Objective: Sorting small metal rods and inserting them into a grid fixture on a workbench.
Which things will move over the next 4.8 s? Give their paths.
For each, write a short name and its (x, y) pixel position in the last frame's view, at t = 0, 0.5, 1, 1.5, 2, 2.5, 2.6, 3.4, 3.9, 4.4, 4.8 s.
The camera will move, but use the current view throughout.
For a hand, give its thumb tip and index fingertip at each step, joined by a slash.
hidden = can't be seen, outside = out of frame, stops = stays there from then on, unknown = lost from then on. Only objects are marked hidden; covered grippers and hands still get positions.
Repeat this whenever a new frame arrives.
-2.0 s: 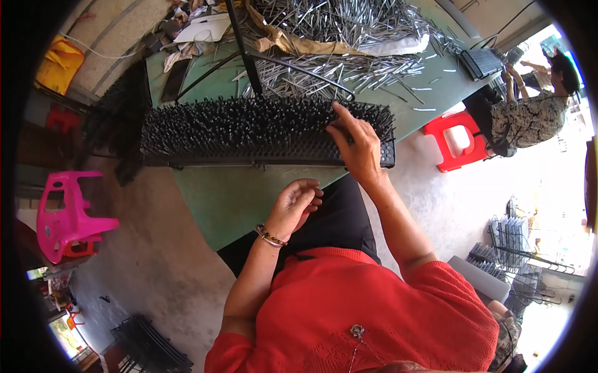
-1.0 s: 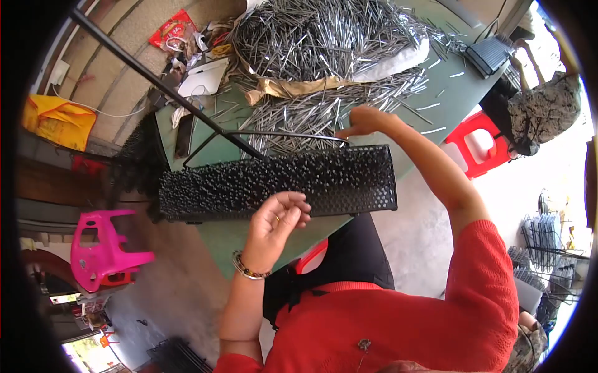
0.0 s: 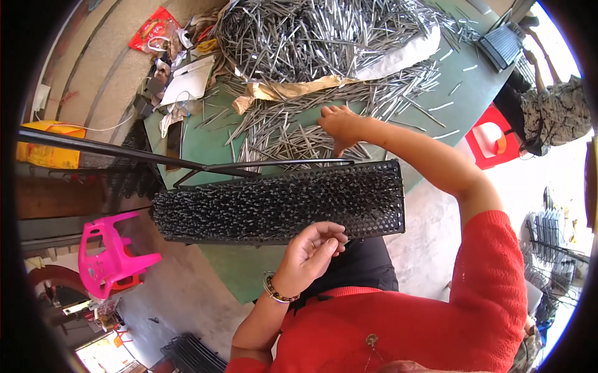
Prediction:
bundle of metal rods: hidden (308, 144) (304, 117) (311, 61) (352, 67) (359, 90) (363, 87) (378, 86) (376, 64) (370, 62) (381, 55)
left hand: (333, 242)/(340, 228) (362, 214)/(369, 202) (343, 143)/(351, 135) (333, 55)/(318, 62) (382, 79)/(371, 76) (382, 122)/(353, 94) (385, 126)/(356, 91) (379, 106)/(369, 91) (389, 84)/(378, 77) (388, 73)/(374, 64) (393, 42)/(395, 46)
right hand: (338, 158)/(322, 127) (331, 155)/(321, 136) (325, 119)/(325, 110) (327, 90)/(326, 70) (411, 110)/(411, 103) (429, 117)/(427, 108) (434, 121)/(432, 114) (427, 123)/(427, 117) (428, 123)/(427, 118) (428, 122)/(427, 117) (425, 99)/(415, 97)

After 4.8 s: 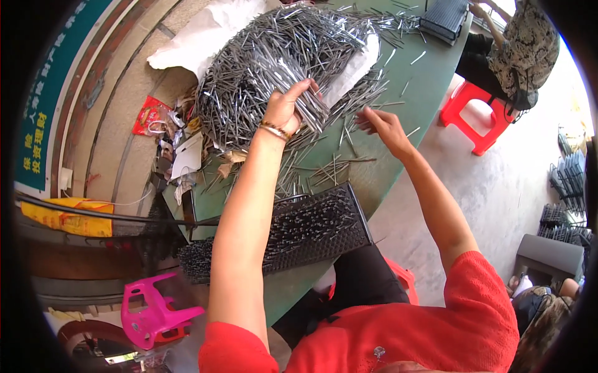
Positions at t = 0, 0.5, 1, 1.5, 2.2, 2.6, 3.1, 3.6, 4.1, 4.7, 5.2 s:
bundle of metal rods: (301, 98) (311, 260) (305, 299) (305, 301) (305, 303) (306, 304) (314, 297) stops
few thin metal rods: hidden (305, 205) (294, 271) (283, 250) hidden hidden hidden hidden hidden hidden hidden
few thin metal rods: hidden hidden hidden hidden hidden (289, 288) (287, 247) (286, 248) (280, 254) hidden hidden
left hand: (305, 83)/(311, 84) (325, 260)/(334, 243) (313, 309)/(320, 283) (313, 305)/(313, 289) (315, 310)/(315, 295) (316, 315)/(315, 291) (322, 304)/(321, 278) (322, 304)/(320, 280) (320, 306)/(319, 281) (318, 306)/(317, 282) (322, 307)/(322, 283)
right hand: (365, 114)/(361, 115) (306, 204)/(302, 212) (289, 260)/(294, 256) (279, 245)/(276, 235) (282, 248)/(262, 241) (283, 284)/(286, 276) (285, 240)/(289, 232) (283, 242)/(286, 233) (276, 248)/(275, 240) (285, 248)/(277, 239) (286, 248)/(275, 242)

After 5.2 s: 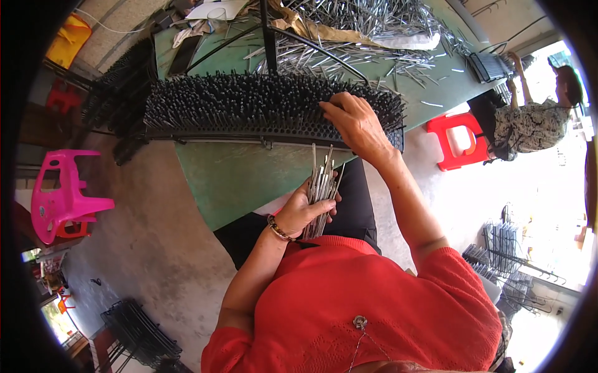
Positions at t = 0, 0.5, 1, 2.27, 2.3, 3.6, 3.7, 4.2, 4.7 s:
bundle of metal rods: (320, 192) (305, 178) (265, 167) (291, 176) (289, 175) (292, 176) (293, 176) (304, 181) (313, 186)
few thin metal rods: hidden hidden hidden (331, 130) (330, 126) (310, 122) (310, 122) hidden hidden
left hand: (333, 204)/(335, 177) (315, 185)/(308, 160) (273, 165)/(259, 150) (306, 176)/(308, 174) (305, 175)/(306, 174) (307, 184)/(306, 180) (310, 184)/(308, 181) (319, 190)/(317, 185) (325, 197)/(327, 193)
right hand: (332, 117)/(326, 104) (335, 124)/(342, 123) (341, 116)/(345, 113) (331, 124)/(329, 124) (334, 114)/(332, 113) (311, 118)/(313, 109) (311, 118)/(313, 106) (313, 116)/(315, 103) (320, 118)/(322, 115)

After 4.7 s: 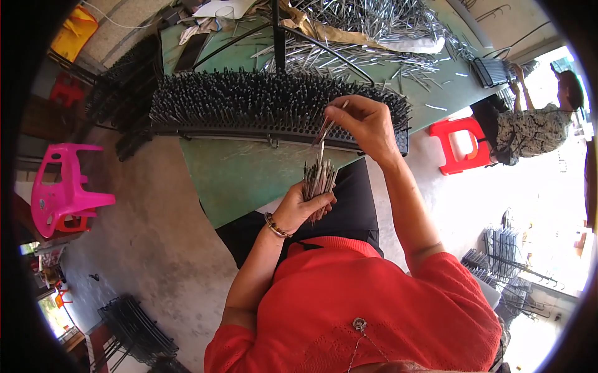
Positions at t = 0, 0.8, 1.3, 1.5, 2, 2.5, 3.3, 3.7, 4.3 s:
bundle of metal rods: (319, 185) (319, 213) (299, 189) (260, 161) (265, 168) (261, 162) (300, 178) stops
few thin metal rods: (326, 126) (341, 122) (331, 118) hidden hidden hidden hidden hidden hidden
few thin metal rods: hidden hidden hidden hidden hidden hidden hidden (322, 164) (329, 120)
left hand: (330, 196)/(332, 192) (329, 223)/(330, 214) (310, 190)/(313, 189) (277, 164)/(275, 162) (277, 166)/(275, 162) (277, 162)/(277, 159) (312, 179)/(316, 174) (312, 176)/(318, 171) (309, 177)/(311, 172)
right hand: (329, 117)/(330, 114) (346, 111)/(349, 105) (333, 113)/(334, 104) (331, 117)/(332, 106) (330, 121)/(327, 109) (334, 114)/(334, 103) (310, 161)/(316, 155) (318, 148)/(320, 144) (330, 111)/(334, 101)

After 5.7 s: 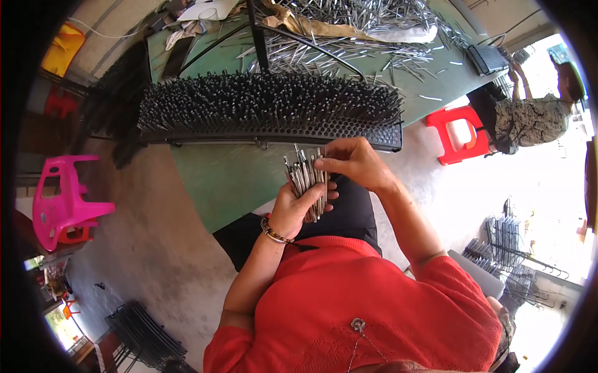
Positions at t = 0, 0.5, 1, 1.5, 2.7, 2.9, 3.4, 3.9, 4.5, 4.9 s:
bundle of metal rods: (306, 182) (315, 176) (319, 183) (318, 184) (320, 185) (320, 186) (321, 179) (318, 176) (321, 182) (321, 183)
few thin metal rods: (320, 168) (357, 130) (347, 111) (349, 112) hidden hidden hidden hidden hidden hidden
few thin metal rods: hidden hidden hidden hidden hidden hidden hidden (358, 148) (362, 109) (359, 109)
left hand: (321, 186)/(326, 176) (331, 176)/(333, 172) (335, 184)/(336, 179) (334, 185)/(335, 179) (335, 187)/(337, 184) (336, 187)/(337, 184) (337, 181)/(340, 176) (335, 175)/(338, 172) (338, 183)/(339, 179) unknown
right hand: (318, 163)/(322, 162) (367, 112)/(367, 111) (357, 104)/(362, 97) (357, 108)/(358, 100) (346, 118)/(346, 106) (345, 118)/(345, 105) (338, 146)/(338, 140) (366, 129)/(364, 124) (369, 102)/(375, 93) (365, 103)/(369, 93)

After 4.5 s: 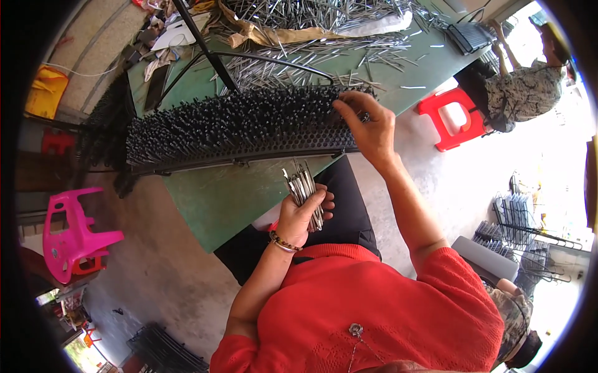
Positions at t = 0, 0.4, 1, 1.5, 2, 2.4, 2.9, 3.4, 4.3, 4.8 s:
few thin metal rods: hidden hidden hidden hidden hidden hidden hidden hidden (337, 172) (346, 144)
right hand: (340, 107)/(345, 96) (335, 108)/(337, 97) (328, 115)/(328, 103) (333, 112)/(332, 101) (326, 119)/(325, 105) (330, 121)/(329, 110) (335, 121)/(334, 111) (327, 120)/(322, 109) (338, 157)/(336, 164) (357, 109)/(357, 100)

